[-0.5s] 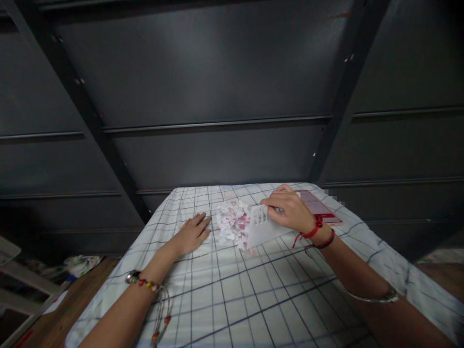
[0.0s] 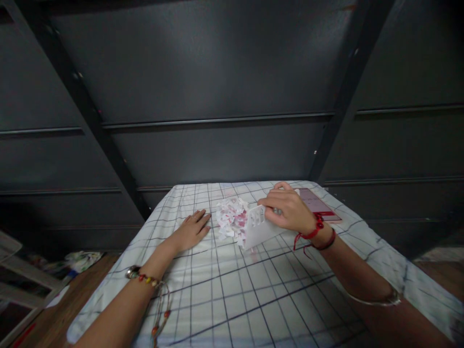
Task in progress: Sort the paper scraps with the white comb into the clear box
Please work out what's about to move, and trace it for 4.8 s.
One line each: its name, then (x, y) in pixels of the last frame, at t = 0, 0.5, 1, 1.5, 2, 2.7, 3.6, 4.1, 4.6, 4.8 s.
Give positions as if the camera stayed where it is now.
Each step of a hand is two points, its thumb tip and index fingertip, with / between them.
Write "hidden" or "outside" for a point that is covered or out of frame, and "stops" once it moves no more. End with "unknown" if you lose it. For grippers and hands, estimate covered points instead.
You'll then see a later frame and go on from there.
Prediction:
white plastic comb: (265, 223) (267, 222) (270, 222) (272, 218) (275, 215) (259, 227) (258, 222) (261, 218) stops
right hand: (267, 206)/(260, 211) (267, 206)/(260, 211) (268, 205)/(263, 210) (272, 201)/(267, 207) (272, 200)/(269, 205) (262, 210)/(256, 216) (262, 208)/(256, 212) (266, 203)/(259, 205) (265, 206)/(260, 209) (264, 206)/(260, 209)

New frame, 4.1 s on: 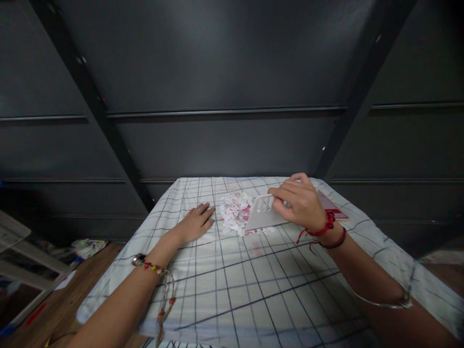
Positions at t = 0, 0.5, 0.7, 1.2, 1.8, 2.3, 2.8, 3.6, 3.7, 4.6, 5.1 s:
white plastic comb: (269, 211) (272, 214) (269, 212) (275, 212) (275, 212) (276, 213) (275, 212) (275, 217) (275, 217) (291, 217) (290, 219)
right hand: (275, 196)/(266, 198) (273, 199)/(268, 202) (272, 199)/(268, 203) (276, 197)/(273, 201) (277, 198)/(272, 202) (277, 198)/(273, 202) (277, 197)/(271, 199) (277, 200)/(271, 205) (277, 200)/(271, 205) (288, 196)/(286, 203) (288, 197)/(286, 205)

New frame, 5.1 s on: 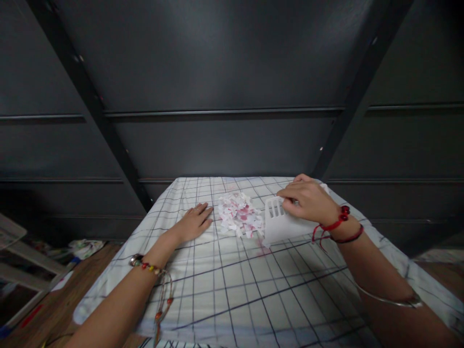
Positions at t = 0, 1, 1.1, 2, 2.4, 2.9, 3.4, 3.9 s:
white plastic comb: (287, 218) (276, 212) (276, 212) (258, 222) (260, 226) (282, 231) (294, 269) (264, 283)
right hand: (286, 197)/(283, 205) (278, 196)/(274, 201) (279, 195)/(276, 201) (265, 208)/(261, 215) (268, 209)/(265, 218) (287, 212)/(284, 220) (306, 259)/(295, 261) (280, 286)/(267, 281)

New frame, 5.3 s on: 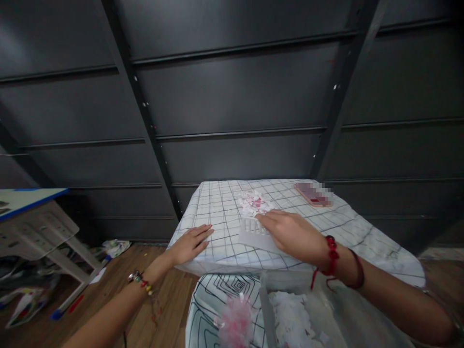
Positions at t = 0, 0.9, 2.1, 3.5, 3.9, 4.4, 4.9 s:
white plastic comb: (261, 235) hidden (281, 193) (273, 198) (272, 199) (270, 201) (266, 204)
left hand: (208, 243)/(214, 232) (237, 207)/(236, 202) (245, 207)/(244, 196) (245, 208)/(245, 198) unknown

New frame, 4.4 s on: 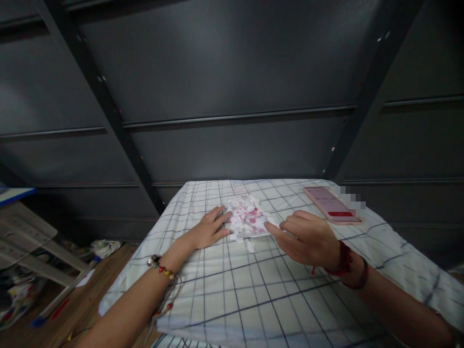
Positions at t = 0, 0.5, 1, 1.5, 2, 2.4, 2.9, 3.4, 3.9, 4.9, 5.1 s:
white plastic comb: (265, 234) (258, 241) (259, 238) (260, 238) (253, 230) (256, 230) (258, 231) (263, 234) (270, 231) (276, 230) (274, 230)
right hand: (277, 233)/(264, 228) (272, 239)/(259, 234) (272, 236)/(260, 232) (273, 238)/(260, 234) (262, 236)/(249, 233) (266, 236)/(255, 236) (270, 235)/(259, 235) (278, 232)/(264, 234) (287, 227)/(271, 228) (291, 226)/(278, 226) (292, 228)/(276, 227)

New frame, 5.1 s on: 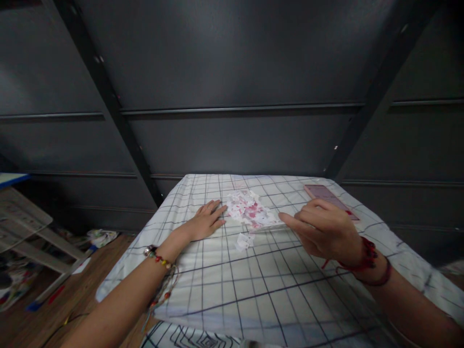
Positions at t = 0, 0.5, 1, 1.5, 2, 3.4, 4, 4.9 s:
white plastic comb: (278, 224) (283, 223) (281, 226) (285, 221) (282, 219) (284, 224) (291, 227) (291, 218)
right hand: (298, 222)/(280, 221) (301, 218)/(286, 216) (299, 218)/(283, 216) (302, 216)/(288, 213) (301, 214)/(287, 211) (300, 220)/(286, 216) (304, 219)/(293, 216) (300, 211)/(294, 207)

